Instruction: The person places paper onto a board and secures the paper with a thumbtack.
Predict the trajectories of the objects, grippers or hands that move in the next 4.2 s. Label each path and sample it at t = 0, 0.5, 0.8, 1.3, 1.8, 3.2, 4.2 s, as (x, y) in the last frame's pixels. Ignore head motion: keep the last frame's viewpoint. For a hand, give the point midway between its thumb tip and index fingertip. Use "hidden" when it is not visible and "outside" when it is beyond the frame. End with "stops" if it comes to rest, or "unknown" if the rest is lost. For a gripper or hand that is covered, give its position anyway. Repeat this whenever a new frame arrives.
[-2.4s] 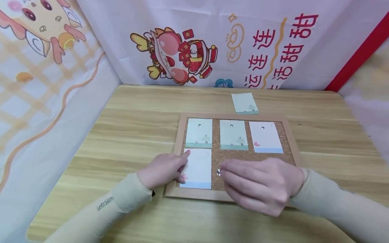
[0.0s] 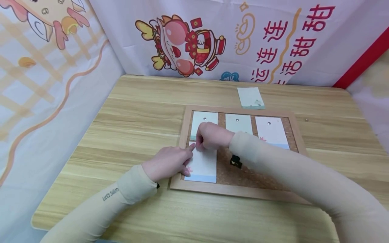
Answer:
left hand: (185, 170) (185, 170) (185, 171) (185, 172) (186, 171) (189, 162) (183, 159)
right hand: (198, 148) (200, 148) (200, 147) (200, 144) (199, 146) (291, 108) (251, 100)

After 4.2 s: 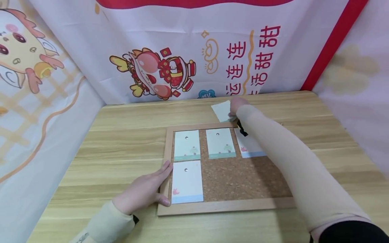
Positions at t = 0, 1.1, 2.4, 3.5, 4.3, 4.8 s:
green note paper with tree print: (223, 111) (254, 136) (243, 173) (234, 178) stops
left hand: (169, 183) (169, 183) (200, 189) (219, 191) (218, 189) (227, 186)
right hand: (228, 113) (265, 141) (253, 184) (245, 188) (248, 187) (267, 137)

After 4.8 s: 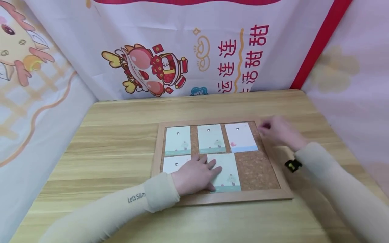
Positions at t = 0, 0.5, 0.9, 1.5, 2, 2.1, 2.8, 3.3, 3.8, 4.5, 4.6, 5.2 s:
silver thumbtack: (269, 120) (268, 119) (266, 120) (269, 122) (270, 121) (268, 124) (238, 153) (233, 184) (231, 161) (221, 160) stops
right hand: (256, 132) (266, 120) (264, 122) (267, 123) (268, 124) (266, 126) (240, 157) (239, 189) (231, 161) (221, 160) stops

